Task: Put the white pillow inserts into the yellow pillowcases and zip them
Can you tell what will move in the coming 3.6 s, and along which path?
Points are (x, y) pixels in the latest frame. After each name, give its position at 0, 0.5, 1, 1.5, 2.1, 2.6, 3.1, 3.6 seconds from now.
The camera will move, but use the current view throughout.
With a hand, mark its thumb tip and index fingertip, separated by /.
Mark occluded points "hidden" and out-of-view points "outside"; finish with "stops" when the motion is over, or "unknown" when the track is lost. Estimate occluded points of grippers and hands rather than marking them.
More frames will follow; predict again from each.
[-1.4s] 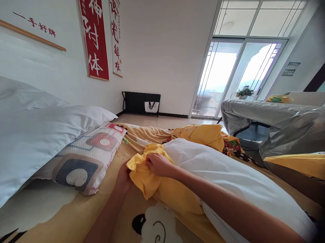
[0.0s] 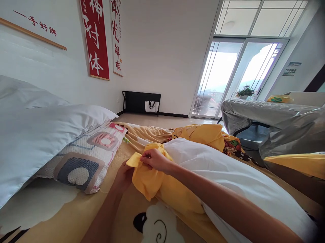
left hand: (137, 164)/(140, 161) (145, 167)/(147, 164) unknown
right hand: (141, 160)/(144, 164) (144, 163)/(150, 166) (144, 163)/(149, 166) (142, 161)/(149, 167) (145, 160)/(142, 162) (145, 156)/(147, 161) (146, 168)/(147, 169) (143, 168)/(145, 168)

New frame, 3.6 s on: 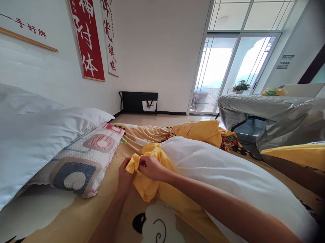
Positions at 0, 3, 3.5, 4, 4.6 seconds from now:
yellow pillowcase: (159, 186) (159, 196) (162, 180) (159, 190) (157, 183)
left hand: (138, 164)/(136, 162) (128, 185)/(126, 181) (120, 161)/(118, 162) (119, 163)/(117, 166) (124, 170)/(118, 164)
right hand: (140, 168)/(142, 169) (161, 168)/(163, 167) unknown

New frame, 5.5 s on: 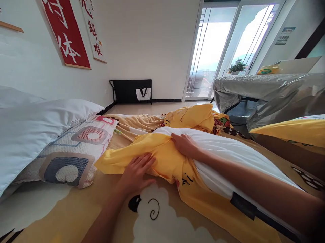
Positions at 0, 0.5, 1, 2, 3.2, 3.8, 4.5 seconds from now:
yellow pillowcase: (161, 161) (163, 171) (146, 181) (158, 176) (120, 213) (113, 231) (122, 227)
white pillow insert: (226, 165) (226, 165) (226, 165) (226, 165) (299, 200) (307, 206) (290, 193)
left hand: (152, 176)/(155, 158) (156, 180)/(154, 184) (159, 212)/(160, 212) unknown
right hand: (172, 140)/(172, 142) (169, 150)/(175, 155) (145, 164)/(149, 164) (161, 136)/(160, 137) (191, 191)/(187, 143) (175, 203)/(156, 156) (164, 208)/(146, 176)

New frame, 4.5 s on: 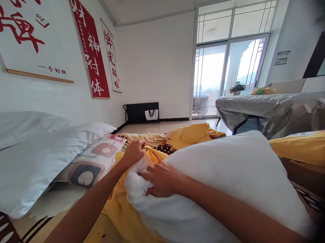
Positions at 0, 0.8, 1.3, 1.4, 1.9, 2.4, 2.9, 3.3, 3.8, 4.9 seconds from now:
yellow pillowcase: (119, 206) (133, 195) (136, 174) (136, 173) (144, 170) (159, 142) (162, 158) (166, 154) (170, 154) (174, 160)
white pillow insert: (221, 184) (218, 184) (220, 187) (220, 188) (231, 177) (218, 167) (224, 152) (210, 158) (216, 158) (216, 158)
left hand: (145, 148)/(144, 151) (161, 149)/(160, 151) (170, 162)/(170, 161) (169, 161)/(168, 163) (180, 184)/(180, 188) (141, 136)/(143, 132) (143, 147)/(144, 140) (147, 153)/(149, 153) (145, 169)/(154, 174) (155, 160)/(161, 159)
right hand: (146, 194)/(138, 174) (156, 169)/(152, 166) unknown

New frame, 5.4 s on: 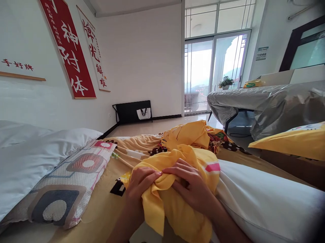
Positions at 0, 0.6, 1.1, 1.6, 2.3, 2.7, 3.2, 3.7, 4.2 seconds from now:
left hand: (155, 184)/(161, 174) (149, 197)/(149, 189) (159, 196)/(165, 191) (154, 202)/(160, 204) (161, 198)/(162, 207) (156, 201)/(162, 194) (151, 199)/(148, 209) (152, 188)/(153, 188) (132, 190)/(128, 195)
right hand: (168, 178)/(161, 173) (175, 166)/(175, 173) (172, 177)/(169, 183) (165, 190)/(165, 196) (166, 195)/(168, 192) (170, 201)/(166, 196) (175, 184)/(179, 196) (161, 186)/(160, 187) (160, 182)/(171, 186)

